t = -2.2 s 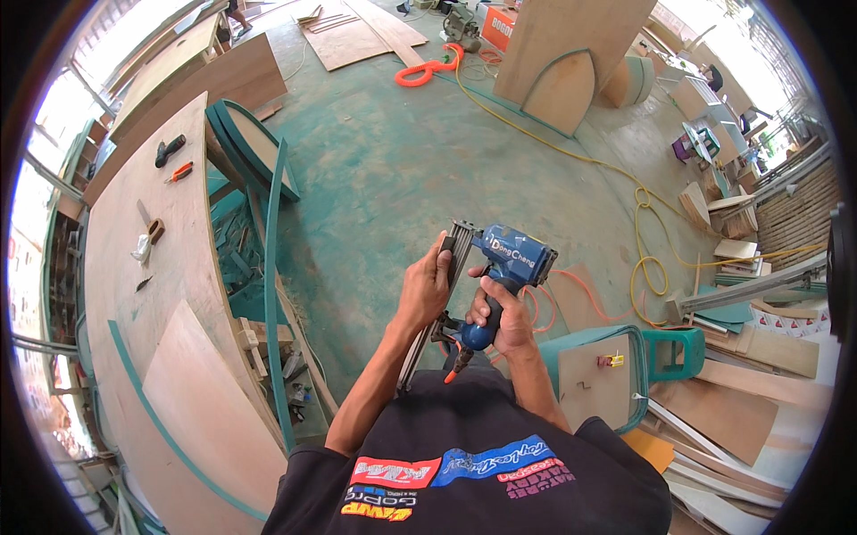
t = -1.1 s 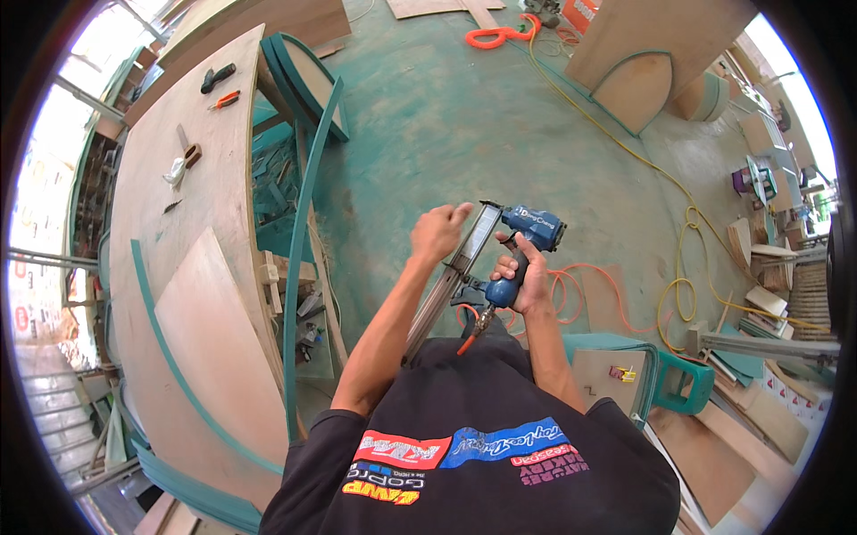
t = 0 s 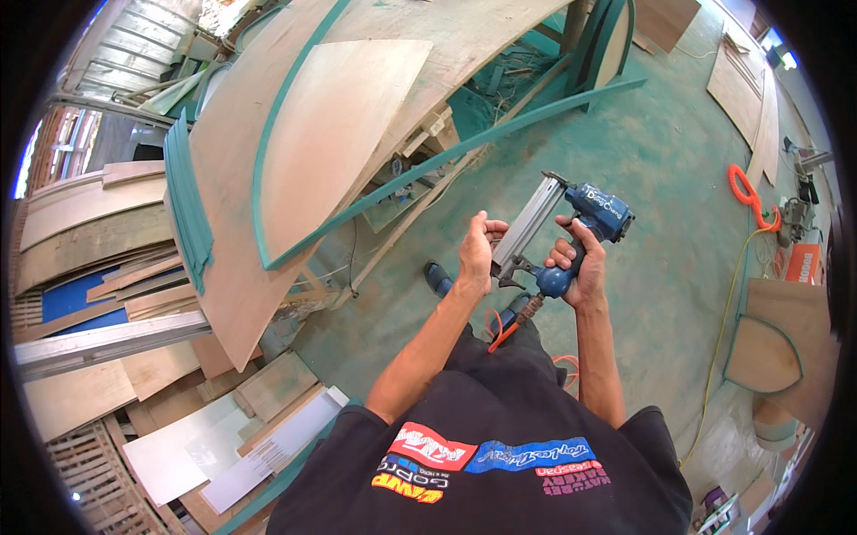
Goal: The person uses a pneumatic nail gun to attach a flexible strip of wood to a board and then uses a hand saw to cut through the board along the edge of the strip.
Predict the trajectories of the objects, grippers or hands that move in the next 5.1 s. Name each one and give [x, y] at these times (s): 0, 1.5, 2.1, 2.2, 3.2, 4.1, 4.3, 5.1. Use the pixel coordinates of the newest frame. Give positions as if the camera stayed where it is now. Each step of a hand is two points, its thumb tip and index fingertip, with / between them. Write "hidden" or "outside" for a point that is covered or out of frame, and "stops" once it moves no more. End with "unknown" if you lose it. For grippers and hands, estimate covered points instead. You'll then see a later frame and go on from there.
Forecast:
blue pneumatic nail gun: [578, 227] [572, 233] [563, 231] [562, 233] [369, 237] [335, 234] [337, 235] [345, 255]
arch-shaped plywood board: [332, 138] [353, 105] [363, 95] [364, 96] [330, 148] [335, 154] [336, 156] [328, 151]
long flexible teal strip: [449, 155] [437, 111] [422, 105] [423, 107] [370, 161] [370, 162] [370, 163] [362, 162]
left hand: [482, 212]/[504, 227] [423, 131]/[420, 117] [417, 122]/[407, 105] [418, 121]/[408, 104] [432, 80]/[423, 59] [438, 77]/[431, 57] stops
right hand: [579, 222]/[562, 220] [568, 227]/[556, 231] [558, 224]/[547, 230] [556, 223]/[544, 228] [368, 235]/[348, 238] [321, 232]/[319, 236] [324, 236]/[322, 238] [335, 251]/[326, 253]

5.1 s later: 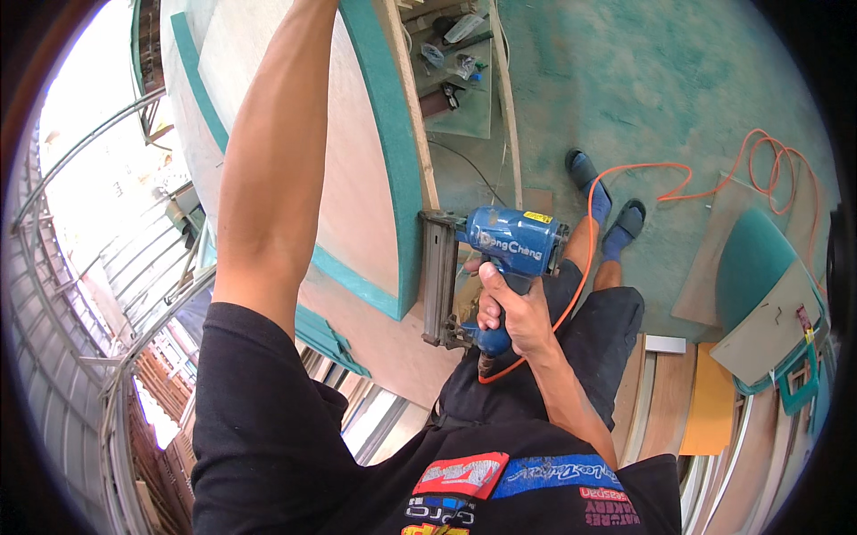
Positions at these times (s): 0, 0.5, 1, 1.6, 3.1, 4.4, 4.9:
blue pneumatic nail gun: [501, 253] [502, 245] [504, 214] [505, 133] [471, 14] [461, 4] outside
arch-shaped plywood board: [337, 147] [335, 144] [334, 137] [271, 90] [268, 77] [267, 67] [257, 59]
long flexible teal strip: [392, 114] [390, 111] [389, 108] [385, 78] [369, 43] [370, 38] [348, 14]
right hand: [484, 264]/[472, 271] [488, 253]/[474, 264] [488, 227]/[478, 242] [489, 143]/[476, 167] [466, 12]/[462, 54] [447, 7]/[460, 45] outside

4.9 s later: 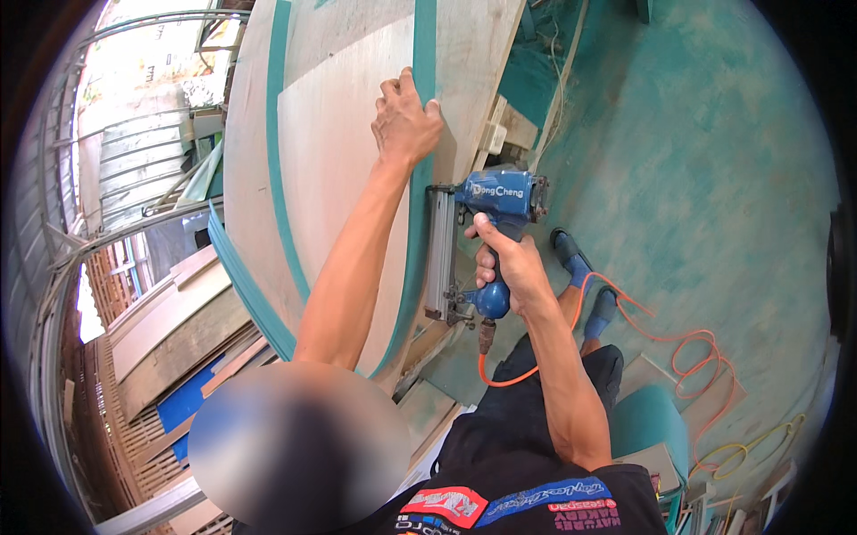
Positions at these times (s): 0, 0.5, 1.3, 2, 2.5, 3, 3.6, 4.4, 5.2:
blue pneumatic nail gun: [493, 210] [500, 197] [504, 188] [504, 115] [501, 118] [501, 122] [505, 89] [517, 93] [506, 78]
arch-shaped plywood board: [339, 174] [343, 162] [345, 160] [346, 154] [342, 143] [341, 140] [336, 139] [337, 129] [332, 114]
long flexible teal strip: [422, 177] [432, 165] [431, 165] [429, 134] [427, 120] [427, 117] [437, 110] [446, 89] [438, 77]
left hand: [432, 101]/[402, 72] [437, 79]/[412, 56] [436, 81]/[409, 57] [433, 35]/[411, 24] [428, 31]/[414, 27] [433, 32]/[416, 28] [442, 28]/[421, 46] [450, 5]/[439, 14] [443, 2]/[433, 13]
right hand: [481, 214]/[473, 234] [491, 203]/[487, 225] [492, 192]/[489, 218] [491, 118]/[491, 153] [486, 125]/[485, 156] [487, 126]/[486, 154] [498, 91]/[492, 128] [504, 90]/[493, 124] [493, 75]/[485, 107]

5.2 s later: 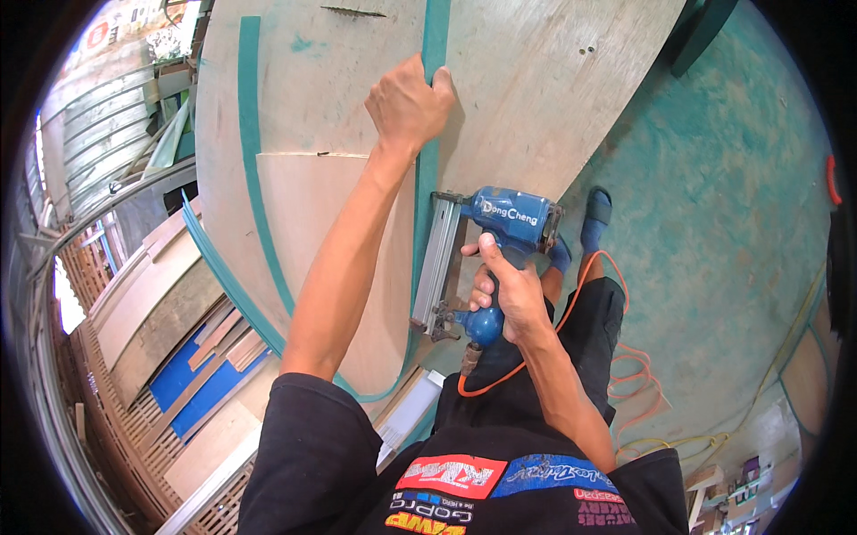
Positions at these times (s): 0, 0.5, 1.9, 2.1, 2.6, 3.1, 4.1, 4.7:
blue pneumatic nail gun: [498, 231] [501, 219] [516, 198] [513, 198] [519, 203] stops
arch-shaped plywood board: [315, 234] [341, 231] [363, 247] [359, 238] [357, 241] [365, 233] [360, 238] [358, 239]
long flexible teal strip: [426, 185] [470, 179] [533, 195] [516, 187] [524, 173] [538, 166] [525, 175] [521, 183]
left hand: [446, 72]/[431, 80] [442, 67]/[427, 77] [363, 152]/[365, 143] [365, 151]/[364, 145] [380, 144]/[375, 142] stops
right hand: [485, 235]/[470, 256] [501, 217]/[477, 236] [520, 200]/[492, 224] [510, 202]/[490, 224] [519, 204]/[496, 222] [524, 197]/[497, 216] [520, 204]/[497, 221] [526, 206]/[497, 223]

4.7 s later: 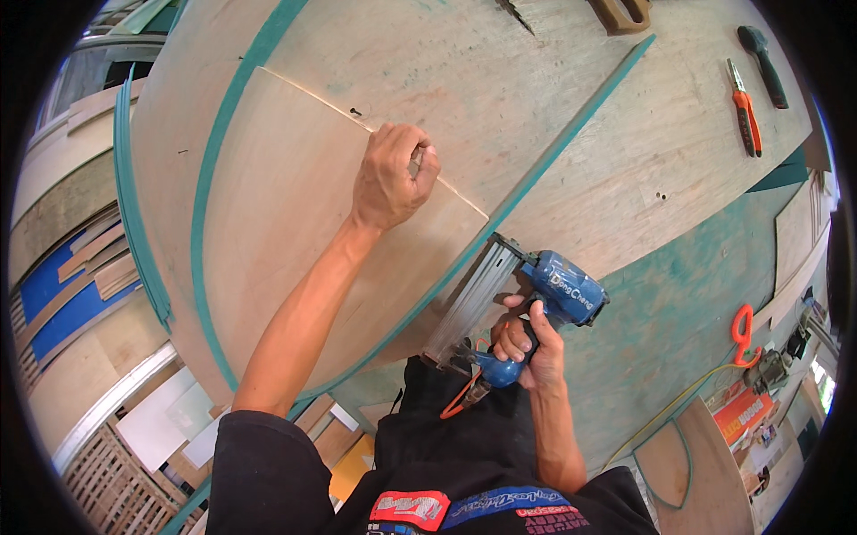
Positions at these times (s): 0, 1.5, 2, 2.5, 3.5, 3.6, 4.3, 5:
blue pneumatic nail gun: [544, 293] [659, 343] [745, 306] [702, 124] [694, 129] [697, 129] stops
arch-shaped plywood board: [305, 225] [296, 216] [325, 220] stops
long flexible teal strip: [482, 234] [455, 210] [438, 265] [446, 252] stops
left hand: [430, 151]/[426, 151] [440, 144]/[426, 145] [499, 223]/[494, 205] [294, 380]/[293, 389] unknown
right hand: [543, 299]/[507, 299] [664, 323]/[633, 312] [741, 285]/[728, 274] [694, 138]/[716, 113] [679, 161]/[701, 113] [680, 163]/[703, 115] [677, 167]/[700, 119] [673, 157]/[699, 124]

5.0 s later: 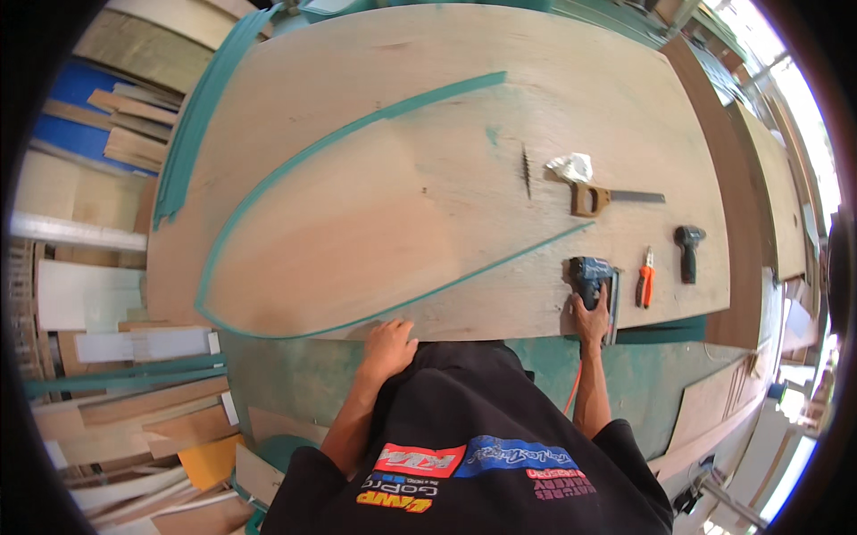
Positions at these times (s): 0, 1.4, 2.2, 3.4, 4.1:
arch-shaped plywood board: [335, 227] [335, 227] [350, 215] [339, 254] [324, 255]
long flexible teal strip: [408, 302] [408, 302] [344, 296] [343, 337] [324, 337]
left hand: [416, 341]/[409, 325] [401, 401]/[392, 393] [350, 457]/[353, 460] [220, 314]/[219, 298] [213, 314]/[215, 301]
right hand: [576, 295]/[605, 281] [577, 290]/[611, 277] [300, 327]/[304, 319] [319, 385]/[331, 370] [310, 425]/[320, 424]

